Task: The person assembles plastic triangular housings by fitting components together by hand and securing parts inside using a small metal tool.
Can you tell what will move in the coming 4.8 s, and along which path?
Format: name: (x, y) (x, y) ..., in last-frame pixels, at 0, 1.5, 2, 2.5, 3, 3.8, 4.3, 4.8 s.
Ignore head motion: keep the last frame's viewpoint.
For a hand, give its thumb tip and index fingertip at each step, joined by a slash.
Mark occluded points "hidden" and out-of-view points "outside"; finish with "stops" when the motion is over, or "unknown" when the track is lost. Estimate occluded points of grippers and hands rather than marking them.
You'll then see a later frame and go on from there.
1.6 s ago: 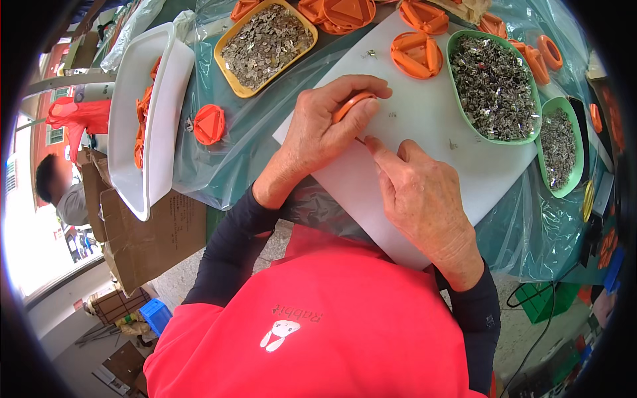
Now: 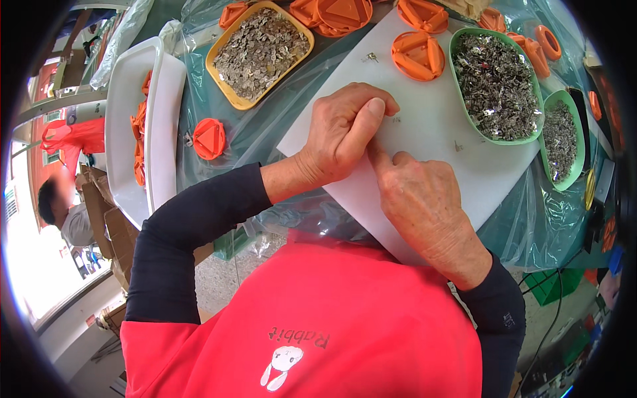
left hand: (377, 103)/(391, 110) (375, 93)/(387, 106) (371, 92)/(386, 108) (370, 94)/(387, 108) (374, 99)/(389, 105) (370, 86)/(387, 98) (366, 92)/(385, 100) (371, 87)/(386, 101)
right hand: (399, 177)/(383, 147) (392, 165)/(378, 139) (392, 170)/(376, 138) (389, 179)/(376, 137) (385, 172)/(378, 140) (379, 169)/(377, 170) (386, 171)/(373, 140) (386, 172)/(374, 132)

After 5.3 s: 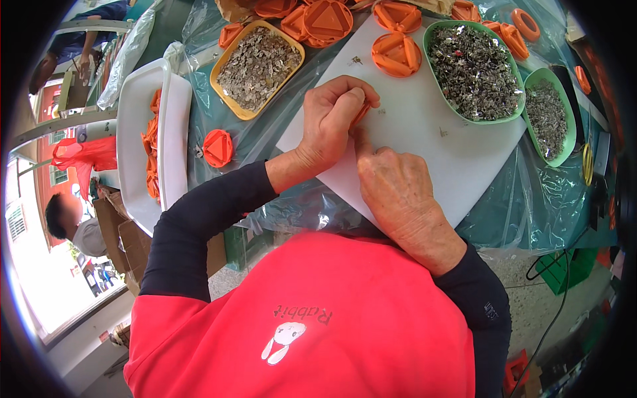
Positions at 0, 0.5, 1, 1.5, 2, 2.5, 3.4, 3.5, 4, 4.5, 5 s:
round orange plastic housing with triangular recess: (360, 113) (358, 113) (359, 116) (343, 119) (320, 112) (319, 102) (307, 87) (310, 89) (305, 97) (338, 111) (349, 153)
small metal pick tool with pale handle: hidden hidden (407, 128) (406, 99) (380, 82) (368, 64) (365, 72) (364, 73) (372, 78) (378, 85) (383, 93)
left hand: (362, 91)/(377, 101) (359, 91)/(373, 98) (328, 83)/(357, 78) (330, 111)/(316, 76) (344, 118)/(297, 75) (363, 125)/(292, 70) (270, 72)/(319, 66) (272, 74)/(321, 69) (278, 78)/(300, 75) (307, 79)/(348, 93) (323, 122)/(381, 148)
right hand: (379, 167)/(368, 134) (381, 160)/(370, 140) (392, 137)/(388, 143) (395, 110)/(390, 114) (375, 86)/(367, 97) (366, 68)/(358, 77) (356, 79)/(352, 91) (355, 80)/(349, 92) (362, 86)/(360, 93) (381, 94)/(388, 107) (373, 81)/(371, 94)

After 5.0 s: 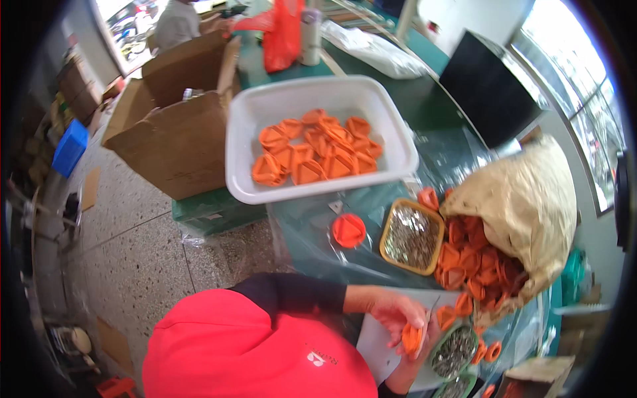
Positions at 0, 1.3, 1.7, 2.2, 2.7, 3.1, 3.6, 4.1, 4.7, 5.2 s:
round orange plastic housing with triangular recess: (412, 338) (489, 328) (486, 326) (486, 324) (486, 321) (487, 310) (491, 309) (488, 318) stops
small metal pick tool with pale handle: (427, 318) (506, 348) (506, 345) (505, 342) (504, 341) (499, 329) (493, 344) (495, 337) stops
left hand: (425, 324)/(420, 348) (483, 353)/(509, 316) (484, 348)/(502, 309) (487, 347)/(494, 308) (488, 347)/(497, 302) (485, 334)/(499, 290) (483, 332)/(504, 289) (477, 338)/(505, 298) (481, 341)/(507, 302) (481, 341)/(506, 301)
right hand: (431, 311)/(422, 312) (501, 337)/(503, 326) (503, 336)/(503, 325) (506, 331)/(501, 322) (504, 333)/(501, 321) (500, 335)/(505, 321) (490, 348)/(504, 336) (485, 348)/(498, 341) (484, 349)/(499, 340) unknown

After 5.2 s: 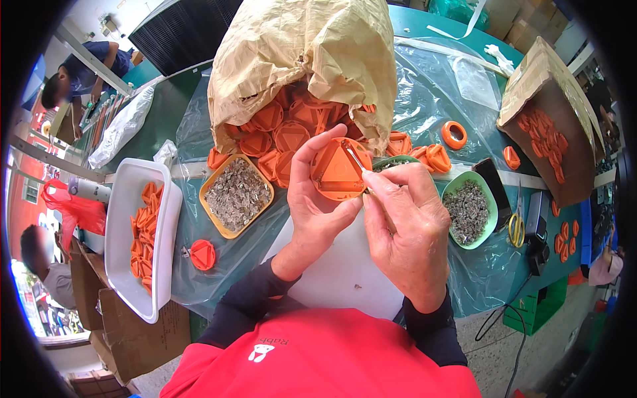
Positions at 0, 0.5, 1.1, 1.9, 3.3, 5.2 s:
round orange plastic housing with triangular recess: (341, 169) (339, 166) (341, 167) (342, 163) (349, 172) (355, 177)
small metal pick tool with pale handle: (369, 177) (371, 181) (383, 180) (384, 176) (385, 172) (389, 157)
left hand: (365, 197)/(333, 133) (363, 193)/(329, 130) (364, 194)/(331, 131) (368, 189)/(331, 134) (373, 196)/(342, 145) (378, 215)/(342, 140)

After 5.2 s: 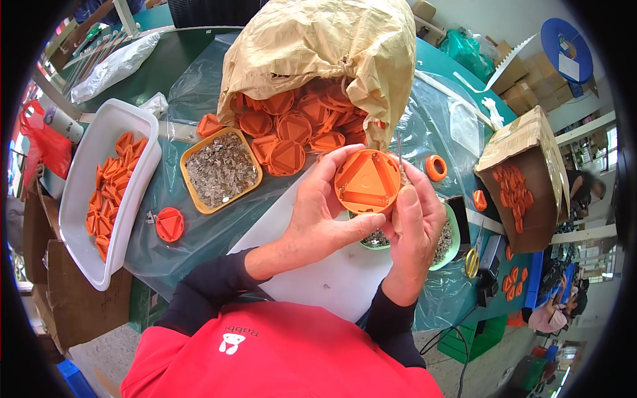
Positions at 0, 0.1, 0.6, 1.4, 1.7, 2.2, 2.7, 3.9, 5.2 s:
round orange plastic housing with triangular recess: (368, 182) (370, 187) (368, 188) (364, 184) (375, 190) (370, 186) (368, 175) (444, 124) (452, 78)
small metal pick tool with pale handle: (402, 173) (405, 174) (405, 174) (387, 164) (380, 160) (378, 162) (380, 168) (462, 160) (470, 97)
left hand: (386, 220)/(363, 145) (388, 225)/(366, 149) (386, 227)/(366, 152) (370, 219)/(354, 138) (367, 218)/(345, 142) unknown
right hand: (404, 186)/(398, 161) (403, 185)/(400, 158) (407, 188)/(398, 158) (385, 186)/(379, 156) (381, 184)/(374, 153) (378, 183)/(373, 152) (375, 184)/(387, 149) (437, 158)/(450, 155) (480, 105)/(478, 94)

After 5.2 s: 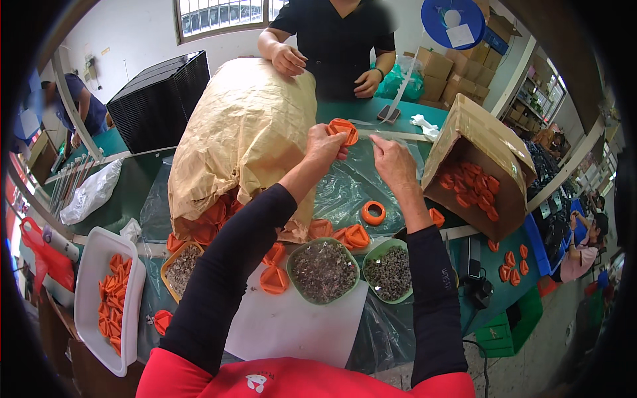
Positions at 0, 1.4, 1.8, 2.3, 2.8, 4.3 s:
small metal pick tool with pale handle: (369, 138) (328, 189) (248, 224) (364, 169) (365, 162) hidden
left hand: (350, 132)/(346, 133) (329, 203)/(332, 198) (288, 263)/(280, 247) (297, 260)/(298, 252) (299, 260)/(300, 251) (242, 266)/(281, 246)
right hand: (380, 141)/(376, 131) (334, 197)/(328, 186) (254, 239)/(254, 225) (365, 169)/(365, 171) (361, 164)/(361, 164) (241, 276)/(239, 267)

